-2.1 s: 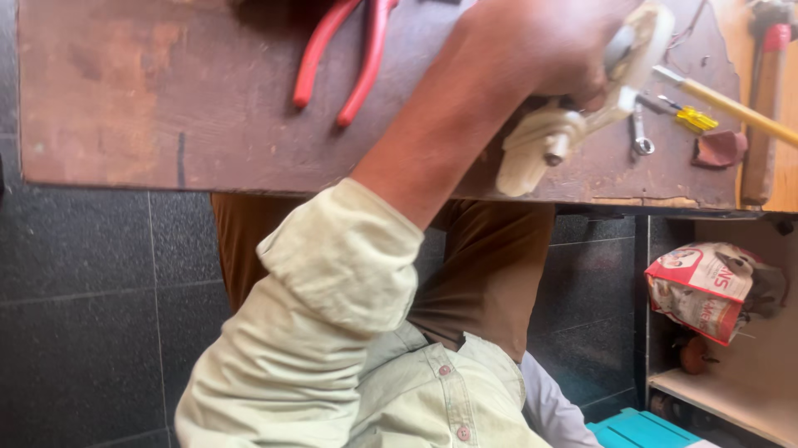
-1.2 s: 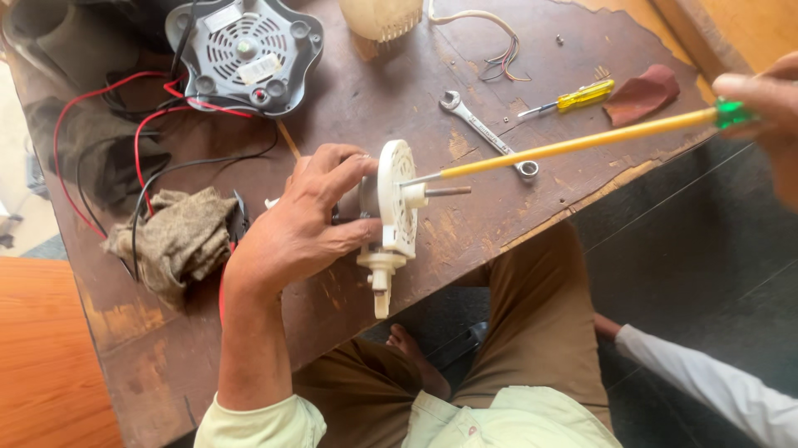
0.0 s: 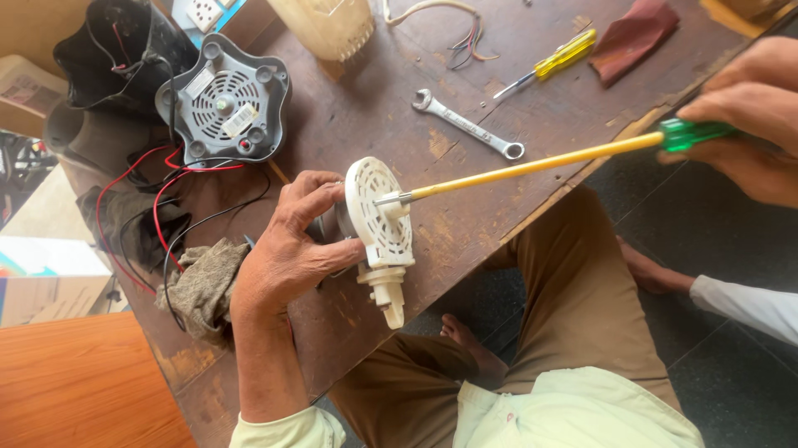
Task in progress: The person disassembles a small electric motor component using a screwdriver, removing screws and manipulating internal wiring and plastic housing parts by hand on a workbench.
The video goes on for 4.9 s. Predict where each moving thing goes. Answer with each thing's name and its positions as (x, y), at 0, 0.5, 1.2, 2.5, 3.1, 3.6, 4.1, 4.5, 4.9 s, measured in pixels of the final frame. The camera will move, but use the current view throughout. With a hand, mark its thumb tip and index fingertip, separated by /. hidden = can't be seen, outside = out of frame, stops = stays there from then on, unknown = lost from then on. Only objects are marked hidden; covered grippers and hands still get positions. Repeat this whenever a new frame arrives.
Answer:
fan motor with white plastic cover: (368, 221) (366, 216) (348, 232) (279, 267) (219, 402) (229, 368) (263, 333) stops
long green-handled screwdriver: (580, 156) (583, 146) (631, 200) (517, 184) (403, 167) stops
left hand: (367, 251)/(360, 193) (371, 253)/(364, 193) (350, 266)/(343, 204) (308, 299)/(259, 283) (246, 392)/(174, 410) (259, 380)/(188, 375) (240, 358)/(216, 335) (221, 374)/(219, 333) (219, 374)/(238, 315)
right hand: (671, 162)/(676, 111) (678, 142)/(682, 108) (656, 238)/(653, 223) (585, 200)/(589, 171) (375, 299)/(358, 294) (367, 395)/(339, 335) (349, 356)/(335, 320) (339, 336)/(324, 324) (344, 364)/(343, 334)

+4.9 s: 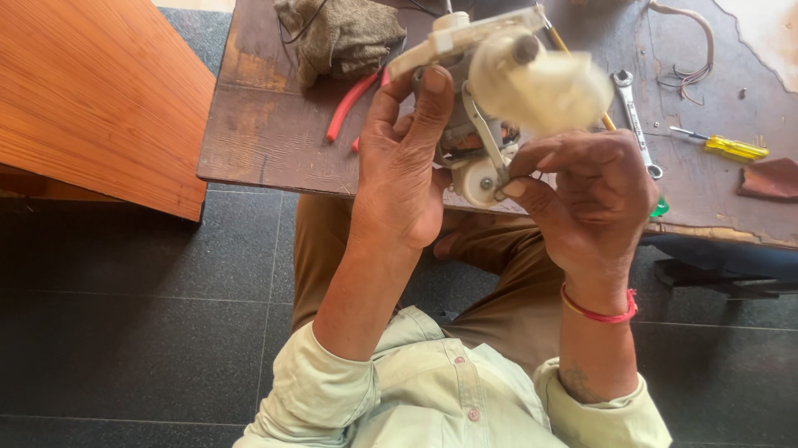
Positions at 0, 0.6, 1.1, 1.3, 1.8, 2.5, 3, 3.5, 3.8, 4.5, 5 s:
fan motor with white plastic cover: (480, 93) (464, 93) (463, 97) (455, 98) (459, 103) (448, 100) (449, 89) (449, 89) (441, 91) (436, 98) (434, 99)
left hand: (433, 86)/(432, 72) (409, 89)/(415, 70) (409, 91)/(416, 69) (407, 91)/(412, 71) (465, 149)/(428, 70) (485, 162)/(424, 64) (476, 155)/(419, 58) (434, 113)/(411, 61) (431, 118)/(406, 68) (419, 119)/(401, 75) (407, 116)/(394, 70)
right hand: (511, 186)/(560, 160) (489, 182)/(525, 172) (496, 172)/(515, 175) (488, 176)/(496, 173) (491, 182)/(508, 166) (547, 162)/(592, 153) (555, 157)/(605, 134) (493, 177)/(508, 147) (463, 183)/(479, 163) (463, 176)/(474, 154) (459, 178)/(465, 154)

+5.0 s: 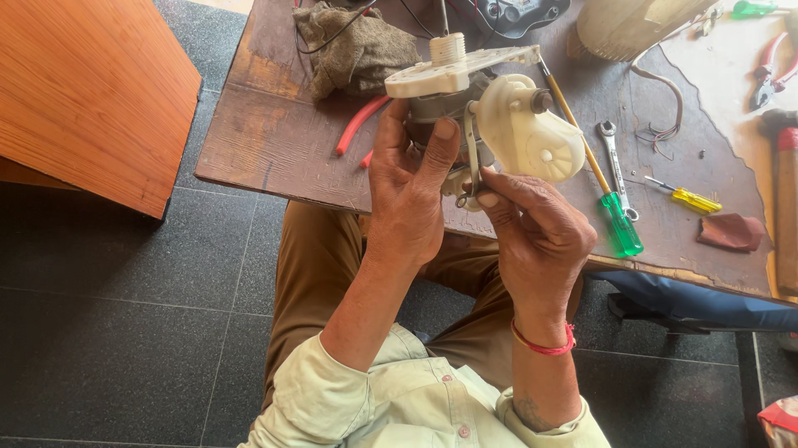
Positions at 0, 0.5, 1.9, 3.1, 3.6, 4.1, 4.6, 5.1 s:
fan motor with white plastic cover: (468, 118) (465, 114) (482, 115) (457, 102) (472, 132) (474, 140) (546, 180) (576, 156)
left hand: (446, 131)/(429, 86) (434, 126)/(421, 84) (425, 116)/(441, 91) (410, 120)/(442, 91) (399, 139)/(463, 93) (444, 164)/(435, 110) (531, 225)/(507, 120) (592, 228)/(558, 98)
right hand: (479, 194)/(490, 173) (497, 204)/(522, 171) (507, 215)/(523, 166) (547, 210)/(617, 188) (506, 223)/(534, 181) (575, 203)/(515, 171) (550, 225)/(512, 194) (596, 205)/(634, 154)

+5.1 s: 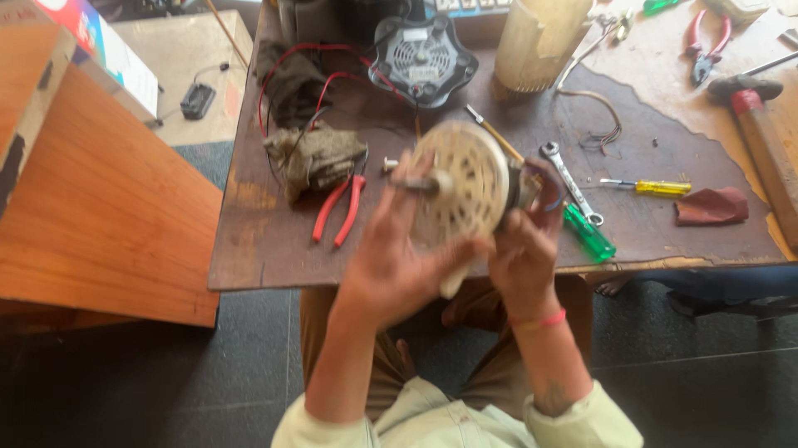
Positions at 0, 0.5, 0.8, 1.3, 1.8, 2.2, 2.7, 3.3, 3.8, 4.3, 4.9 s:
fan motor with white plastic cover: (471, 189) (468, 163) (459, 164) (448, 163) (444, 162) (456, 160) (458, 169) (440, 185) (425, 192) (407, 198) (394, 198)
left hand: (483, 248)/(430, 154) (410, 143)/(429, 116) (396, 143)/(420, 119) (381, 147)/(411, 125) (422, 182)/(383, 142) (387, 156)/(408, 123) (404, 170)/(401, 137) (366, 164)/(397, 141) (351, 179)/(377, 146) (338, 184)/(359, 155) (326, 185)/(349, 158)
right hand: (515, 220)/(536, 167) (464, 210)/(524, 147) (458, 213)/(509, 140) (507, 232)/(564, 165) (464, 212)/(467, 187) (462, 208)/(471, 187) (467, 212)/(471, 189) (460, 228)/(472, 200) (464, 226)/(467, 185) (467, 215)/(445, 212) (518, 232)/(476, 206)

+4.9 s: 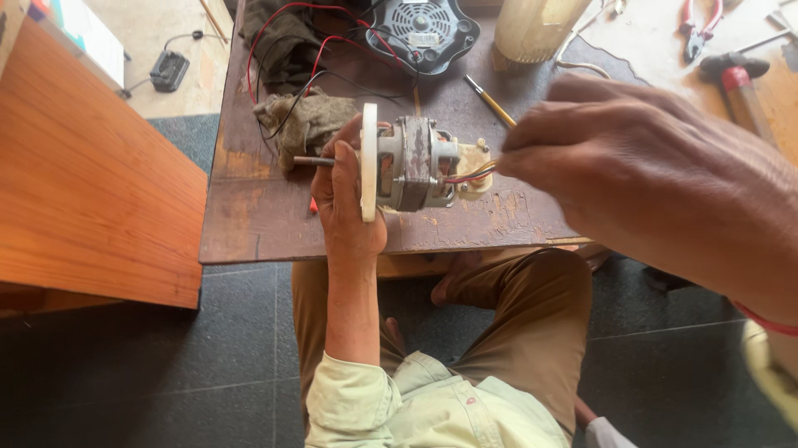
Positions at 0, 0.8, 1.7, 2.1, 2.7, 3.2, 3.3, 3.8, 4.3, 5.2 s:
fan motor with white plastic cover: (414, 164) (416, 169) (413, 166) (393, 174) (416, 182) (404, 192) (407, 202) (401, 216) (276, 197) (297, 197)
left hand: (337, 152)/(360, 123) (347, 161)/(375, 136) (346, 166)/(365, 136) (342, 171)/(379, 150) (362, 172)/(405, 132) (348, 181)/(390, 140) (345, 189)/(385, 148) (319, 181)/(347, 144) (269, 192)/(291, 160) (244, 201)/(257, 170)
right hand: (549, 198)/(507, 170) (477, 226)/(458, 198) (533, 186)/(543, 162) (465, 235)/(501, 149) (457, 230)/(522, 154) (468, 249)/(489, 200) (477, 261)/(498, 211) (487, 262)/(500, 220) (701, 184)/(713, 171) (397, 107)/(386, 97)

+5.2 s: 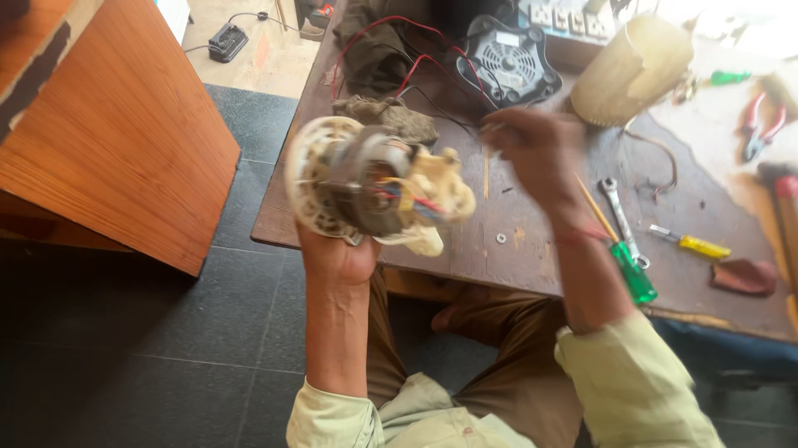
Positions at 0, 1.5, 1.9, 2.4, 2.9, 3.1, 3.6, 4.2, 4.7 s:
fan motor with white plastic cover: (372, 183) (441, 197) (447, 197) (455, 197) (456, 201) (456, 202) (460, 201) (463, 202) (467, 203)
small white plastic knob: hidden (506, 200) (527, 201) (541, 199) (554, 197) (563, 191) (549, 209) (539, 212) (562, 206)
left hand: (322, 172)/(340, 146) (363, 166)/(398, 143) (370, 168)/(402, 143) (379, 167)/(410, 145) (386, 166)/(415, 146) (385, 168)/(415, 149) (388, 166)/(416, 146) (393, 165)/(422, 148) (399, 164)/(432, 148)
right hand: (491, 125)/(483, 113) (536, 193)/(522, 172) (564, 187)/(551, 167) (586, 185)/(570, 172) (578, 194)/(568, 176) (592, 193)/(566, 165) (581, 201)/(561, 176) (576, 220)/(545, 196) (592, 211)/(566, 185)

